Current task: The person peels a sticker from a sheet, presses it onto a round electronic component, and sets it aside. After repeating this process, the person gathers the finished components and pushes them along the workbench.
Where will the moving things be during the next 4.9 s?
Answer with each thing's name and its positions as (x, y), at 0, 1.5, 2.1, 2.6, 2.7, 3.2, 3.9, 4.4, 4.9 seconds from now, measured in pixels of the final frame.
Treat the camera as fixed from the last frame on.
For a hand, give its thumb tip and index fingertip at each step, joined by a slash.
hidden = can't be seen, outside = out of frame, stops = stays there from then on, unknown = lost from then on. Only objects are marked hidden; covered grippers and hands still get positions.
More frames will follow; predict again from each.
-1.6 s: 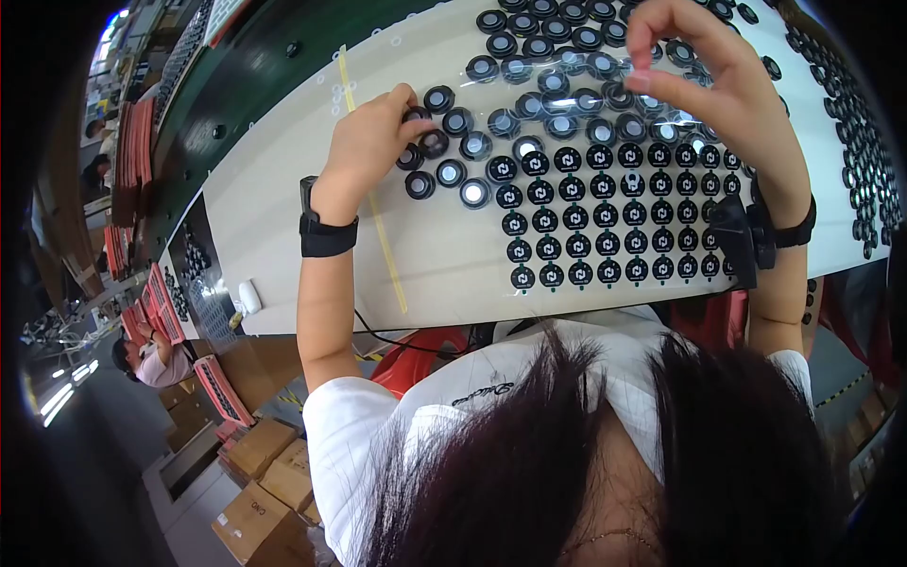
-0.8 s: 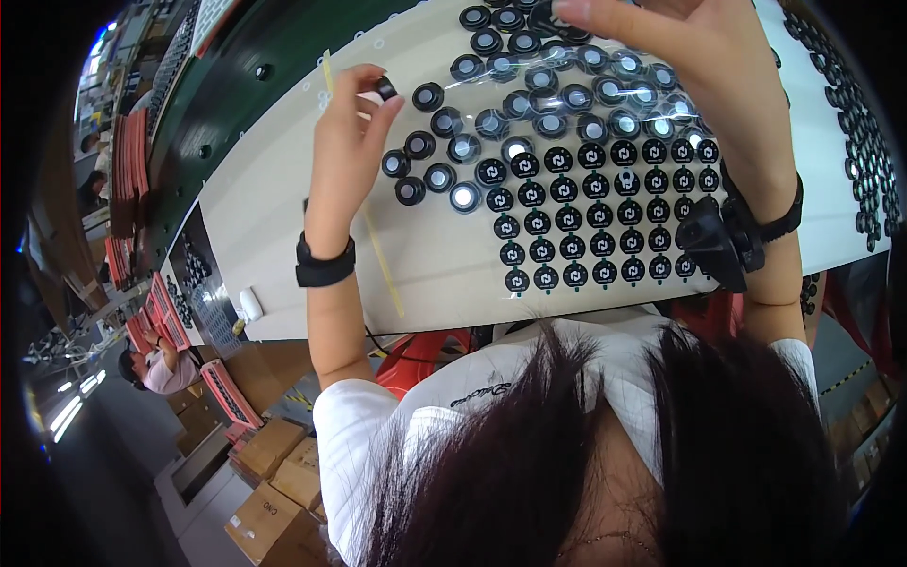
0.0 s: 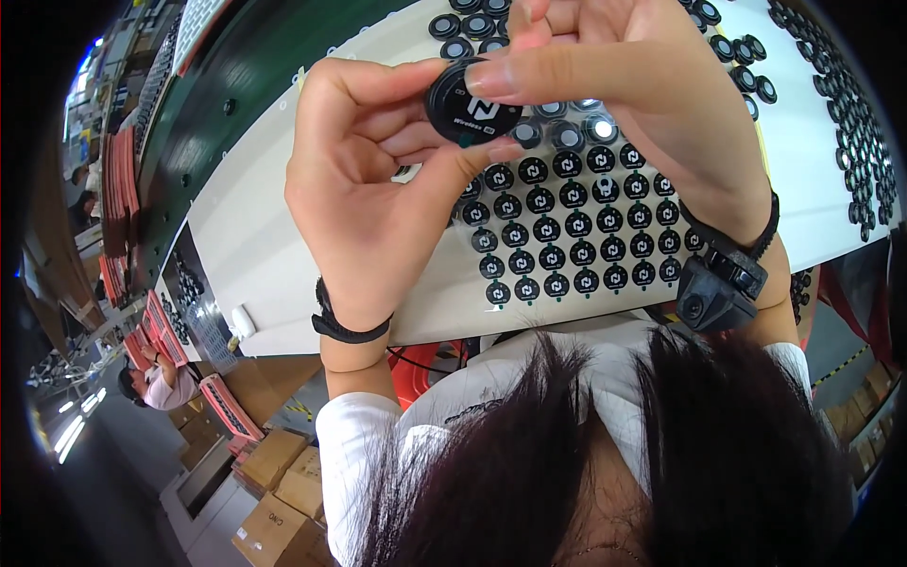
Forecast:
clear sheet of round stickers: (574, 198) (574, 198) (574, 198) (574, 198) (574, 198) (574, 198) (552, 304) (510, 359) (512, 283)
round black component: (468, 102) (488, 82) (470, 147) (359, 27) (323, 10) (253, 83) (253, 83) hidden hidden
round black logo sticker: (478, 105) (520, 86) (476, 154) (358, 27) (323, 9) (252, 82) (252, 82) hidden hidden
left hand: (485, 136)/(420, 75) (490, 114)/(414, 55) (471, 182)/(359, 109) (370, 49)/(357, 7) (335, 12)/outside (414, 134)/(406, 136) (474, 181)/(496, 171) (456, 333)/(466, 325) (462, 302)/(457, 297)
right hand: (507, 105)/(528, 24) (477, 98)/(564, 73) outside outside outside (749, 103)/(745, 66) (752, 136)/(729, 67) (683, 282)/(673, 266) (659, 245)/(654, 231)

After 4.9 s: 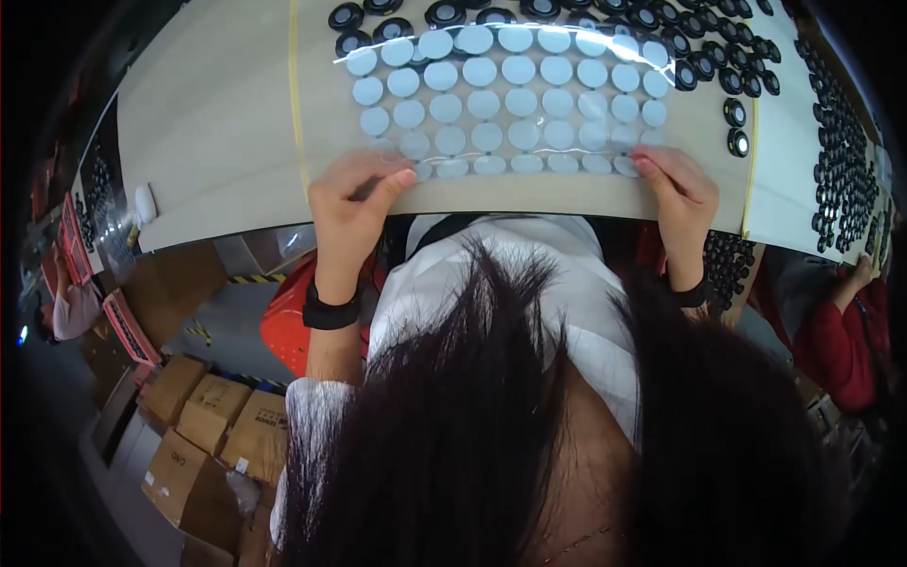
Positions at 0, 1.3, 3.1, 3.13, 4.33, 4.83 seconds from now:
clear sheet of round stickers: (510, 120) (488, 99) (518, 129) (519, 128) (502, 140) (514, 128)
left hand: (407, 177)/(401, 170) (423, 158)/(395, 176) (445, 174)/(415, 184) (443, 170)/(411, 183) (397, 167)/(394, 159) (452, 189)/(460, 155)
right hand: (640, 166)/(637, 152) (613, 144)/(651, 147) (622, 157)/(646, 155) (623, 155)/(647, 155) (625, 143)/(652, 151) (620, 142)/(646, 148)

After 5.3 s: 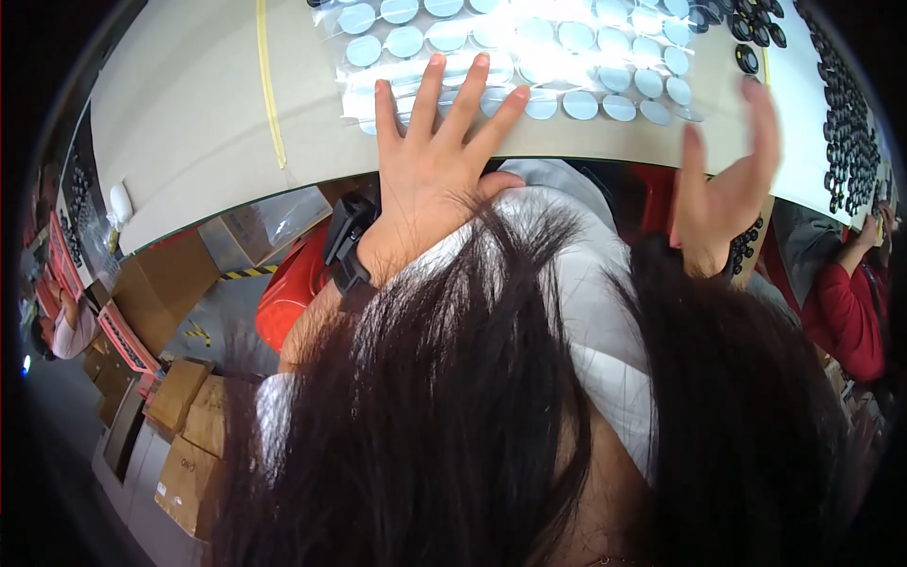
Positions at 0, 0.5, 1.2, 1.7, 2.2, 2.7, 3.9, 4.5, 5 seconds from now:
clear sheet of round stickers: (524, 54) (518, 48) (518, 48) (518, 48) (518, 48) (516, 38) (615, 4) (623, 8) (623, 8)
left hand: (513, 177)/(526, 90) (489, 159)/(509, 90) (467, 167)/(494, 94) (465, 164)/(490, 95) (390, 172)/(383, 114) (380, 177)/(363, 116) outside (518, 7)/outside outside
right hand: (655, 107)/(695, 81) (572, 154)/(585, 70) (661, 142)/(675, 78) (666, 145)/(677, 88) (672, 139)/(675, 92) (732, 141)/(731, 83) outside outside outside

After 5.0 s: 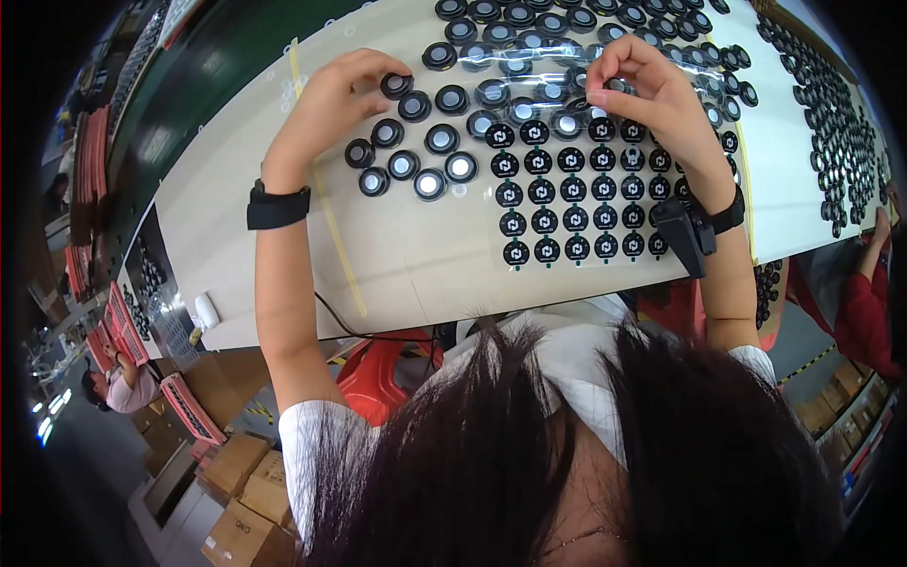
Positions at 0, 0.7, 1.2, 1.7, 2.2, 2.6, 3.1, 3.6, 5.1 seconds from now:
round black component: (397, 85) (378, 58) (444, 100) (491, 119) (497, 94) (503, 89) (297, 15) (234, 88) (234, 88)
round black logo sticker: (581, 105) (589, 76) (543, 95) (484, 112) (484, 93) (487, 94) (297, 15) (234, 88) (234, 88)
round black component: (439, 57) (439, 57) (439, 57) (439, 57) (439, 57) (439, 57) (439, 57) (439, 57) (483, 56)
round black logo sticker: hidden hidden hidden hidden hidden hidden (526, 135) (531, 132) (540, 162)
left hand: (388, 101)/(405, 67) (370, 61)/(390, 36) (446, 124)/(435, 56) (470, 131)/(436, 67) (483, 111)/(437, 48) (487, 127)/(449, 58) (309, 16)/outside (461, 101)/(510, 86) (491, 54)/(504, 44)
right hand: (597, 101)/(610, 82) (631, 83)/(649, 44) (553, 57)/(576, 18) (512, 70)/(542, 46) (517, 96)/(579, 63) (490, 88)/(560, 55) (539, 110)/(535, 93) (538, 126)/(547, 113) (538, 151)/(560, 136)

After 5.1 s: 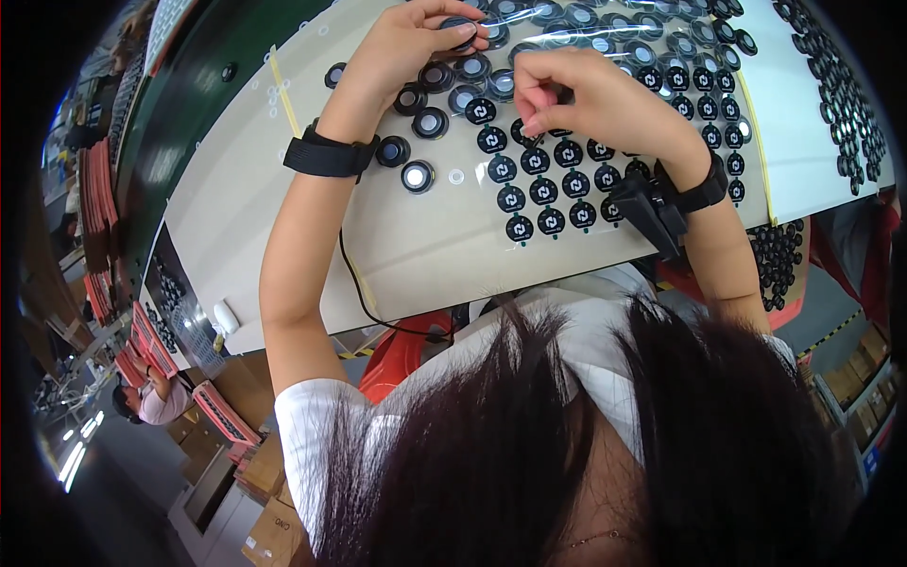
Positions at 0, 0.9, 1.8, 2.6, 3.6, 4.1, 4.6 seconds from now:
round black component: (456, 33) (452, 64) (449, 59) (433, 50) (266, 26) (249, 46) (219, 59)
round black logo sticker: (527, 132) (497, 48) (457, 62) (434, 49) (266, 26) (249, 46) (219, 59)
round black logo sticker: (502, 169) (502, 169) (502, 169) (502, 169) (489, 170) (479, 134) (478, 74)
left hand: (465, 30)/(478, 18) (470, 93)/(417, 40) (478, 90)/(394, 41) (417, 75)/(393, 27) (468, 62)/(465, 52) (266, 42)/(260, 40) (360, 81)/(345, 63)
right hand: (529, 122)/(548, 103) (526, 25)/outside (481, 29)/(572, 23) (459, 37)/outside (479, 143)/(468, 112) (477, 127)/(455, 89) (490, 80)/(471, 38)

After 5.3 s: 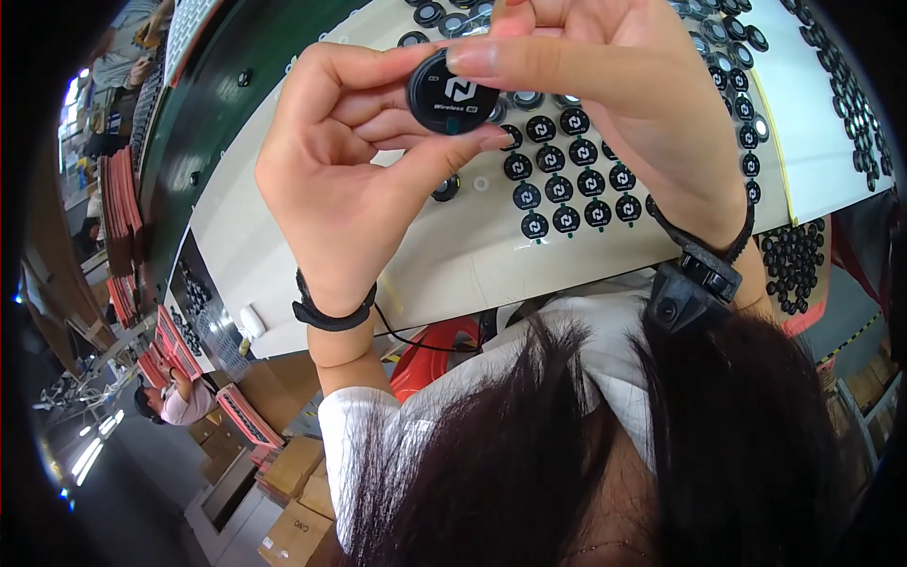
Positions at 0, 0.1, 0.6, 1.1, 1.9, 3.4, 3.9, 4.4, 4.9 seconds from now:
round black component: (451, 92) (452, 92) (465, 62) (463, 48) (300, 24) (249, 75) stops
round black logo sticker: (459, 91) (458, 92) (450, 74) (442, 72) hidden (249, 75) stops
round black component: (445, 186) (445, 186) (445, 186) (445, 186) (445, 186) (445, 186) (449, 179) (473, 145) (489, 128)
round black logo sticker: hidden hidden hidden hidden hidden (666, 78) (651, 70) (563, 122) (520, 145)
left hand: (465, 127)/(410, 59) (464, 125)/(413, 59) (463, 103)/(407, 39) (461, 98)/(396, 32) (310, 20)/(292, 7) (530, 59)/(518, 33) (462, 186)/(430, 174) (502, 178)/(456, 114) (520, 164)/(454, 99)
right hand: (479, 62)/(500, 4) (484, 76)/(514, 17) (459, 52)/(506, 16) (452, 58)/outside (670, 65)/(663, 44) (662, 80)/(672, 64) (649, 61)/(652, 42) (620, 135)/(649, 86) (536, 147)/(576, 74)

